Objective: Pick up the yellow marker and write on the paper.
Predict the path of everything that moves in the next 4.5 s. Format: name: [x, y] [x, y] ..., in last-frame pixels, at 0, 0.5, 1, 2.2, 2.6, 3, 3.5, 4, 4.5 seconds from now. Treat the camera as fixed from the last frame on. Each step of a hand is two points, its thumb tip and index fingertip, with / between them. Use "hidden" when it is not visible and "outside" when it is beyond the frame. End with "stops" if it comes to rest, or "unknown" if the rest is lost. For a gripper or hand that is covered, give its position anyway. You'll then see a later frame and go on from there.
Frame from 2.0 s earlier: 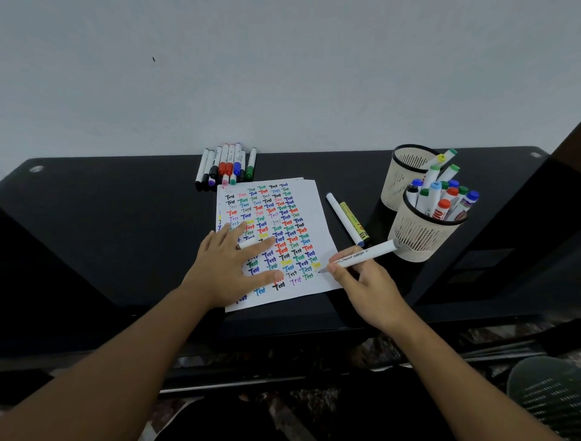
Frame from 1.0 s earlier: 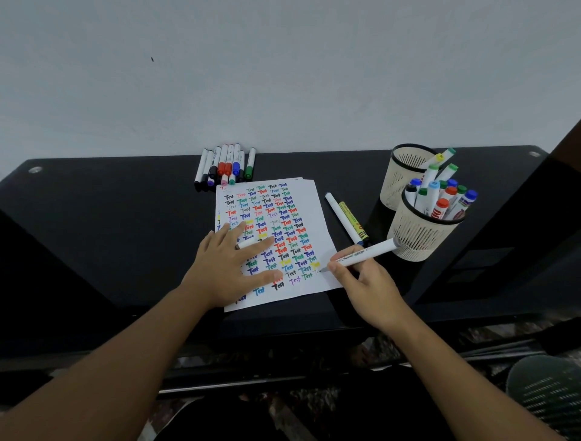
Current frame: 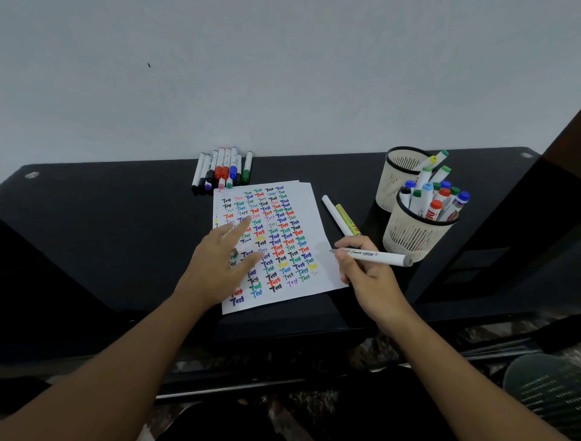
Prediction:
white marker with grey end: [374, 257] [326, 245] [301, 225] [272, 235] [296, 208] [310, 211] [323, 197] [332, 187] [334, 210]
white marker cap: [242, 243] [240, 241] [242, 236] [249, 240] [283, 196] [299, 200] [314, 228] [328, 217] [337, 238]
left hand: [260, 251]/[247, 215] [238, 244]/[243, 233] [234, 241]/[238, 226] [243, 244]/[240, 215] [254, 251]/[240, 230] stops
right hand: [337, 252]/[333, 248] [325, 223]/[313, 209] [296, 223]/[287, 214] [277, 235]/[260, 220] [299, 217]/[282, 173] [308, 217]/[292, 190] [319, 202]/[304, 182] [320, 187]/[321, 202] [353, 223]/[320, 199]

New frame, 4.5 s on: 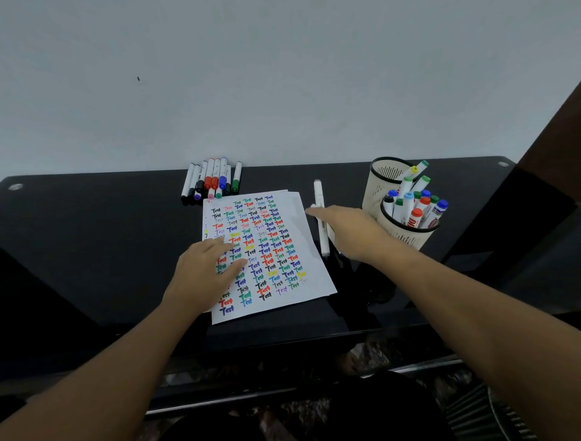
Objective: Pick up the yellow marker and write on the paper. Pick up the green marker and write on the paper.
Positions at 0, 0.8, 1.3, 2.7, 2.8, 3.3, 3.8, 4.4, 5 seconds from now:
green marker: [237, 176] [237, 176] [237, 176] [232, 175] [229, 167] [243, 227] [241, 233] [288, 248] [334, 259]
green marker cap: [235, 186] [235, 186] [235, 186] [231, 176] [228, 167] [237, 227] [230, 234] [232, 238] [233, 238]
left hand: [243, 259]/[231, 242] [242, 260]/[232, 242] [238, 246]/[225, 223] [237, 244]/[225, 222] [237, 244]/[225, 222] [226, 236]/[218, 214] [225, 243]/[225, 228] [229, 246]/[226, 229] [256, 262]/[258, 243]
right hand: [340, 231]/[308, 208] [327, 231]/[319, 218] [272, 210]/[265, 191] [243, 180]/[234, 168] [236, 171]/[230, 160] [241, 227]/[242, 226] [231, 233]/[230, 229] [293, 237]/[276, 229] [311, 265]/[311, 266]

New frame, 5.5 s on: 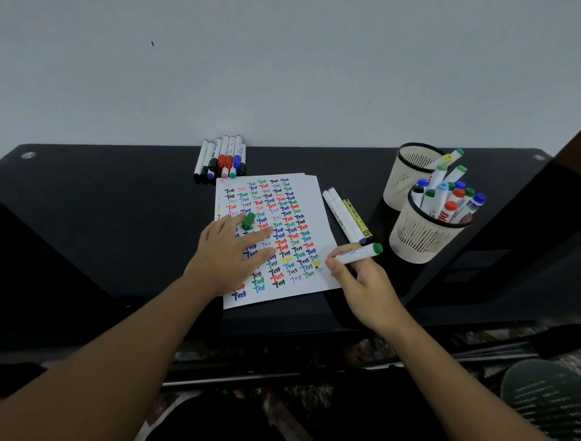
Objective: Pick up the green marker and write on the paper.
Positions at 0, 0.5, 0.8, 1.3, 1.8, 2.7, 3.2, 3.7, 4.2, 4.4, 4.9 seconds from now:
green marker: [355, 255] [351, 258] [353, 257] [355, 255] [357, 255] [357, 255] [356, 259] [319, 218] [300, 223] [295, 226] [291, 217]
green marker cap: [249, 221] [248, 222] [249, 221] [249, 222] [249, 222] [249, 222] [247, 222] [249, 220] [259, 224] [264, 227] [279, 212]
left hand: [270, 249]/[271, 228] [270, 249]/[270, 228] [270, 249]/[270, 227] [269, 249]/[269, 227] [270, 248]/[269, 227] [270, 248]/[270, 227] [256, 228]/[240, 206] [249, 222]/[249, 212] [258, 225]/[259, 215] [262, 230]/[264, 217] [266, 231]/[252, 199]
right hand: [330, 257]/[330, 260] [330, 261]/[328, 261] [331, 260]/[329, 263] [333, 260]/[332, 261] [335, 258]/[334, 259] [336, 257]/[335, 258] [341, 249]/[331, 244] [310, 221]/[316, 191] [305, 226]/[298, 215] [297, 228]/[289, 217] [290, 219]/[275, 189]

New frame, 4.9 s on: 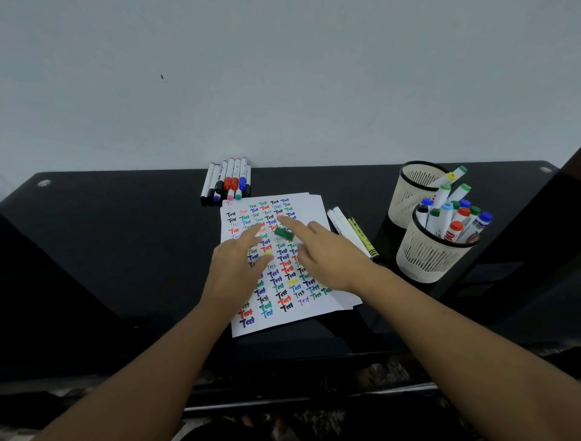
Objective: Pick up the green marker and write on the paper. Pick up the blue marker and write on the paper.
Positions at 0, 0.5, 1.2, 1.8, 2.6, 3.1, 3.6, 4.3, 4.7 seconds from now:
green marker: [296, 239] [325, 212] [432, 123] [423, 180] stops
green marker cap: [284, 234] [314, 200] [421, 157] hidden hidden hidden hidden hidden hidden
blue marker: [243, 174] [243, 174] [243, 174] [243, 174] [243, 174] [241, 174] [246, 171] [263, 224] [269, 235]
blue marker cap: [242, 184] [242, 184] [242, 184] [242, 184] [242, 184] [242, 186] [244, 169] [252, 224] [255, 235]
left hand: [271, 253]/[257, 221] [278, 254]/[263, 234] [274, 252]/[264, 234] [275, 254]/[264, 235] [244, 248]/[234, 227] stops
right hand: [295, 241]/[279, 211] [320, 215]/[304, 184] [418, 121]/[422, 141] [412, 140]/[424, 134] [266, 199]/[254, 186] [249, 191]/[237, 179] [243, 172]/[244, 165] [247, 230]/[247, 220] [257, 240]/[257, 227]

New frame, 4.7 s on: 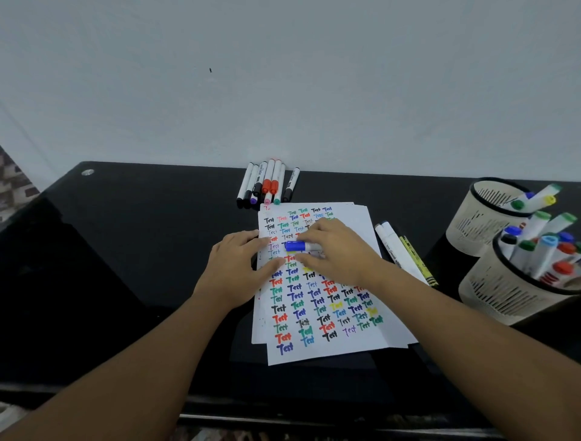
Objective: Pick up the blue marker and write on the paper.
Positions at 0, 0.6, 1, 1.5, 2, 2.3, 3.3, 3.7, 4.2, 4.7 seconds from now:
blue marker: [310, 247] [289, 248] [299, 244] [337, 250] [344, 216] [356, 195] [344, 201] stops
blue marker cap: [295, 246] [279, 247] [275, 246] [272, 260] [268, 262] stops
paper sheet with colorful writing: [320, 274] [320, 274] [320, 274] [313, 278] [311, 281] [312, 280] [310, 285] stops
left hand: [280, 257]/[267, 234] [273, 255]/[271, 239] [270, 252]/[270, 240] [287, 262]/[278, 220] [287, 263]/[279, 230] [288, 261]/[276, 232] stops
right hand: [297, 252]/[297, 237] [284, 245]/[282, 246] [295, 243]/[287, 226] [335, 231]/[314, 229] [333, 215]/[332, 208] [340, 196]/[336, 200] [329, 200]/[326, 208] stops

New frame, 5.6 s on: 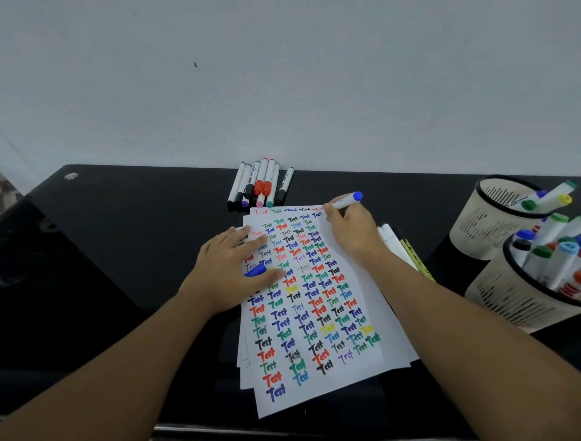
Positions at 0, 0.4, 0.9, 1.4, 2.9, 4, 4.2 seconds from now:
blue marker: [342, 202] [344, 202] [337, 208] [307, 212] [299, 229] [367, 213] [407, 182]
blue marker cap: [256, 271] [256, 271] [248, 267] [251, 245] [286, 220] [355, 233] [391, 207]
left hand: [282, 272]/[265, 234] [282, 272]/[265, 233] [261, 274]/[249, 266] [248, 250]/[250, 234] [264, 259]/[250, 231] [291, 290]/[270, 242] [292, 290]/[270, 242]
right hand: [329, 202]/[329, 213] [329, 202]/[329, 211] [328, 205]/[323, 198] [305, 221]/[303, 189] [302, 231]/[279, 197] [354, 211]/[358, 215] [396, 185]/[410, 180]

